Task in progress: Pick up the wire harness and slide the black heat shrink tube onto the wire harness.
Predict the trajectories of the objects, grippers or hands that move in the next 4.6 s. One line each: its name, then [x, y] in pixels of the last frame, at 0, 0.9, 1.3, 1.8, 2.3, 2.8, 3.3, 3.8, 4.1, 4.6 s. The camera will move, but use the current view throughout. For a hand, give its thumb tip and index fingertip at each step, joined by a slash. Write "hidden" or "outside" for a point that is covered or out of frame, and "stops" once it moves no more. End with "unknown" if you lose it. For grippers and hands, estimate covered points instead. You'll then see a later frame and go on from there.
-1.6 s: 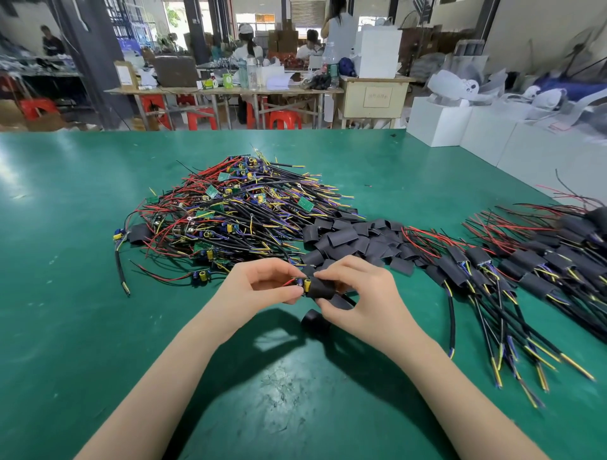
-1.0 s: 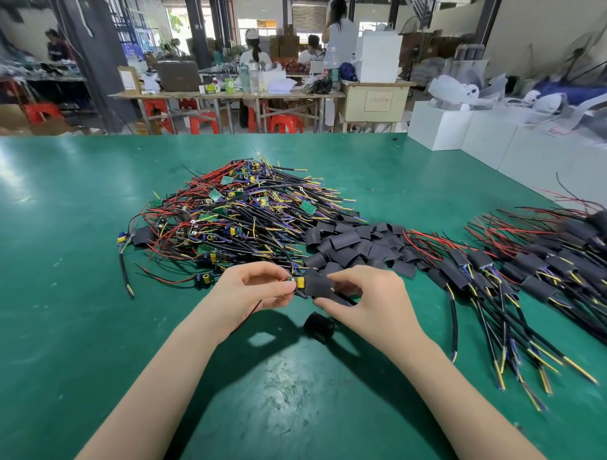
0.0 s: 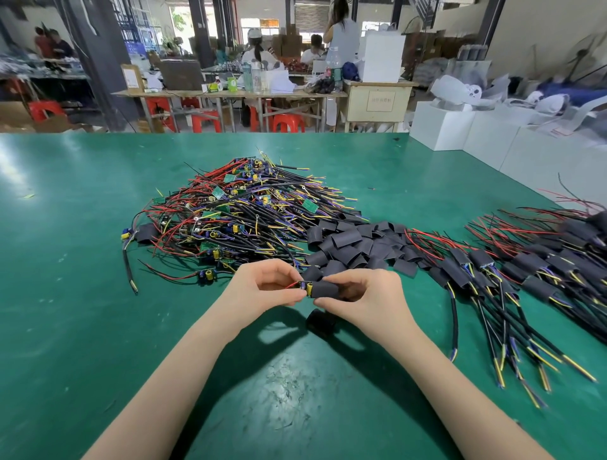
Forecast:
left hand: [303, 296]/[299, 287] [296, 286]/[300, 278] [303, 294]/[300, 288] [301, 288]/[303, 285] [312, 294]/[312, 291] [309, 287]/[315, 275] [311, 277]/[326, 274] [307, 269]/[325, 278] [308, 271]/[318, 276] [298, 282]/[302, 281]
right hand: [317, 303]/[322, 282] [320, 295]/[322, 269] [314, 302]/[318, 277] [317, 304]/[317, 281] [319, 307]/[314, 281] [322, 297]/[315, 288] [315, 298]/[321, 297] [310, 295]/[308, 272] [319, 293]/[313, 274] [324, 294]/[323, 280]

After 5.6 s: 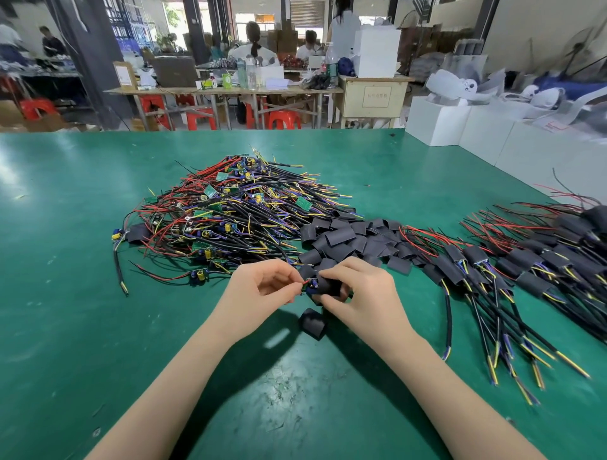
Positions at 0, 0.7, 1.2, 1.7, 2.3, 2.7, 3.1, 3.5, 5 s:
right hand: [322, 297]/[320, 279] [326, 293]/[319, 272] [317, 285]/[305, 266] [319, 291]/[318, 270] [314, 294]/[315, 272] [313, 295]/[309, 273] [313, 294]/[311, 273] [312, 291]/[309, 270] [318, 296]/[316, 281]

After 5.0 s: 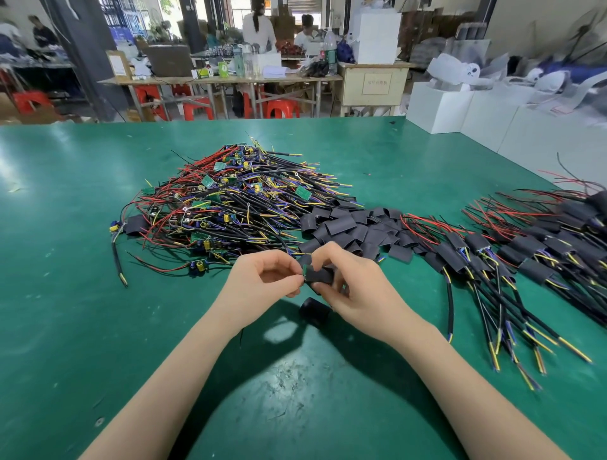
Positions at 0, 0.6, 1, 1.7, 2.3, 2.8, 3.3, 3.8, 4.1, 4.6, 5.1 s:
wire harness with small circuit board: [310, 275] [308, 273] [308, 274] [313, 279] [312, 276] [312, 271] [311, 275] [313, 269] [317, 263] stops
black heat shrink tube: [320, 275] [317, 274] [317, 275] [322, 279] [320, 276] [318, 270] [314, 276] [317, 270] [321, 264] stops
left hand: [298, 281]/[299, 277] [297, 277]/[298, 275] [298, 278]/[300, 275] [305, 285]/[306, 282] [301, 278]/[304, 276] [304, 278]/[305, 264] [305, 283]/[299, 275] [303, 276]/[297, 271] [302, 271]/[301, 264] [302, 266]/[306, 255] [305, 270]/[302, 262]
right hand: [319, 285]/[317, 270] [313, 283]/[311, 262] [311, 287]/[307, 258] [316, 289]/[307, 264] [314, 286]/[306, 259] [316, 283]/[308, 254] [316, 289]/[307, 257] [318, 284]/[309, 254] [321, 274]/[313, 249] [318, 267]/[317, 245] [310, 272]/[315, 246]

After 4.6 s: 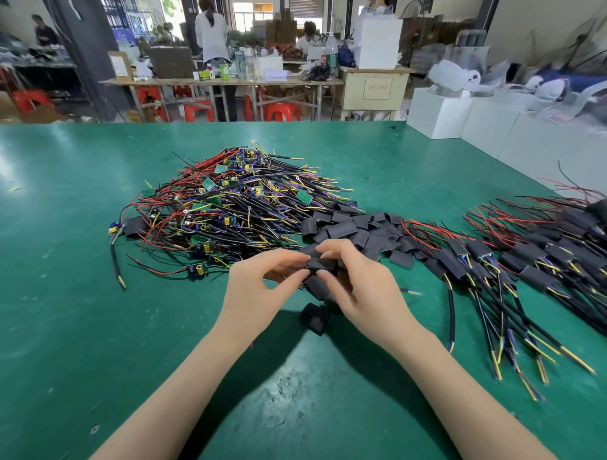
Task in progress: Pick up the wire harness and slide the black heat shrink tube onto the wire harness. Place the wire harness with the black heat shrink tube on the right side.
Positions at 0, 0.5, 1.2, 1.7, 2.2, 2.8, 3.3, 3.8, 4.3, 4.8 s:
wire harness with small circuit board: [320, 266] [316, 268] [312, 271] [314, 270] [315, 267] [492, 257] [477, 250] stops
black heat shrink tube: [322, 266] [320, 269] [315, 272] [319, 272] [318, 267] [476, 246] stops
wire harness with small circuit board: [196, 271] [196, 271] [196, 271] [196, 271] [196, 271] [196, 271] [218, 267] [207, 272] [212, 270] [216, 261]
black heat shrink tube: hidden hidden hidden hidden hidden [354, 278] [354, 278] [350, 283] [358, 273] [361, 264]
left hand: [303, 271]/[307, 260] [306, 276]/[303, 268] [302, 281]/[298, 278] [300, 275]/[304, 268] [298, 271]/[303, 263] [274, 255]/[282, 252] [225, 269]/[232, 254] [212, 275]/[211, 260] [235, 259]/[235, 260] [229, 239]/[238, 240]
right hand: [319, 273]/[318, 250] [311, 278]/[316, 251] [310, 283]/[312, 260] [317, 280]/[318, 260] [323, 273]/[322, 256] [470, 251]/[489, 241] [356, 286]/[341, 274] [349, 291]/[359, 280] [357, 286]/[356, 256] [364, 275]/[358, 259]

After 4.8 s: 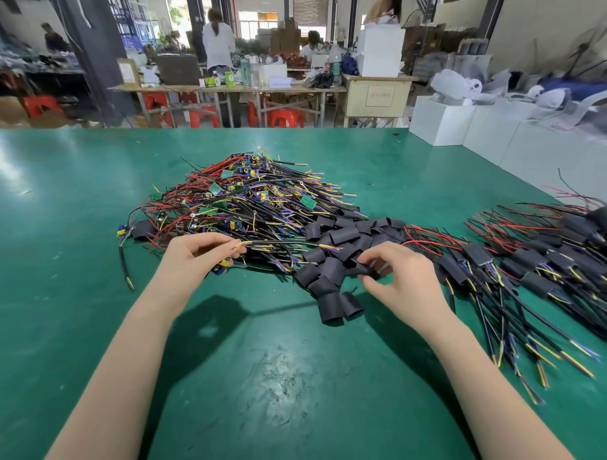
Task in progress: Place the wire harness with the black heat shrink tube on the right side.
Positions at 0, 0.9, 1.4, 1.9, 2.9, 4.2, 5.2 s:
wire harness with small circuit board: [224, 263] [243, 279] [272, 293] [303, 279] [307, 283] stops
black heat shrink tube: [364, 267] [355, 270] [334, 279] [354, 265] [330, 289] [324, 282] [321, 282]
left hand: [236, 243]/[244, 243] [263, 261]/[268, 271] [292, 276]/[295, 283] [298, 289]/[294, 274] [295, 277]/[303, 280] [301, 285]/[296, 278] [295, 280]/[296, 275]
right hand: [367, 279]/[361, 263] [360, 281]/[352, 261] [340, 291]/[331, 269] [352, 279]/[351, 256] [332, 300]/[326, 279] [327, 293]/[320, 272] [327, 293]/[319, 275]

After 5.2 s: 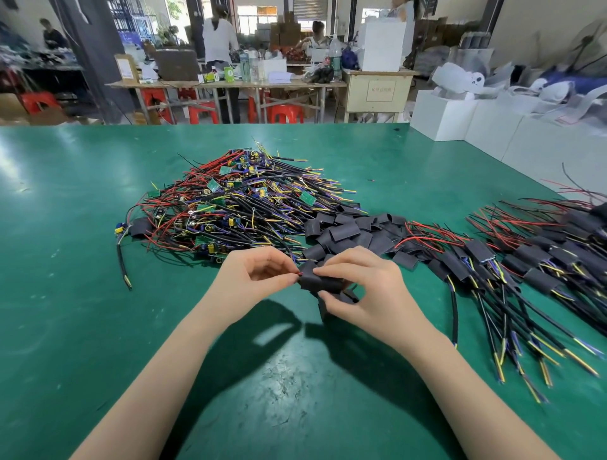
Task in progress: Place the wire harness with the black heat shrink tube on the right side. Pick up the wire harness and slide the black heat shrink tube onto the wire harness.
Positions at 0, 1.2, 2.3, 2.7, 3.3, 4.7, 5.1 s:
wire harness with small circuit board: [309, 279] [489, 247] stops
black heat shrink tube: [321, 280] [488, 245] stops
wire harness with small circuit board: [207, 249] hidden [212, 256] [210, 262] [216, 262] [226, 247] [236, 255]
black heat shrink tube: [351, 303] [351, 303] [370, 293] [360, 303] [352, 303] [372, 254] [376, 242]
left hand: [294, 278]/[295, 273] [241, 253]/[249, 246] [209, 263]/[211, 247] [220, 263]/[216, 256] [228, 256]/[221, 256] [255, 233]/[261, 228] [267, 246]/[272, 247]
right hand: [326, 291]/[318, 272] [379, 258]/[377, 238] [356, 294]/[364, 279] [355, 307]/[363, 292] [350, 316]/[357, 301] [372, 266]/[372, 253] [380, 253]/[377, 239]

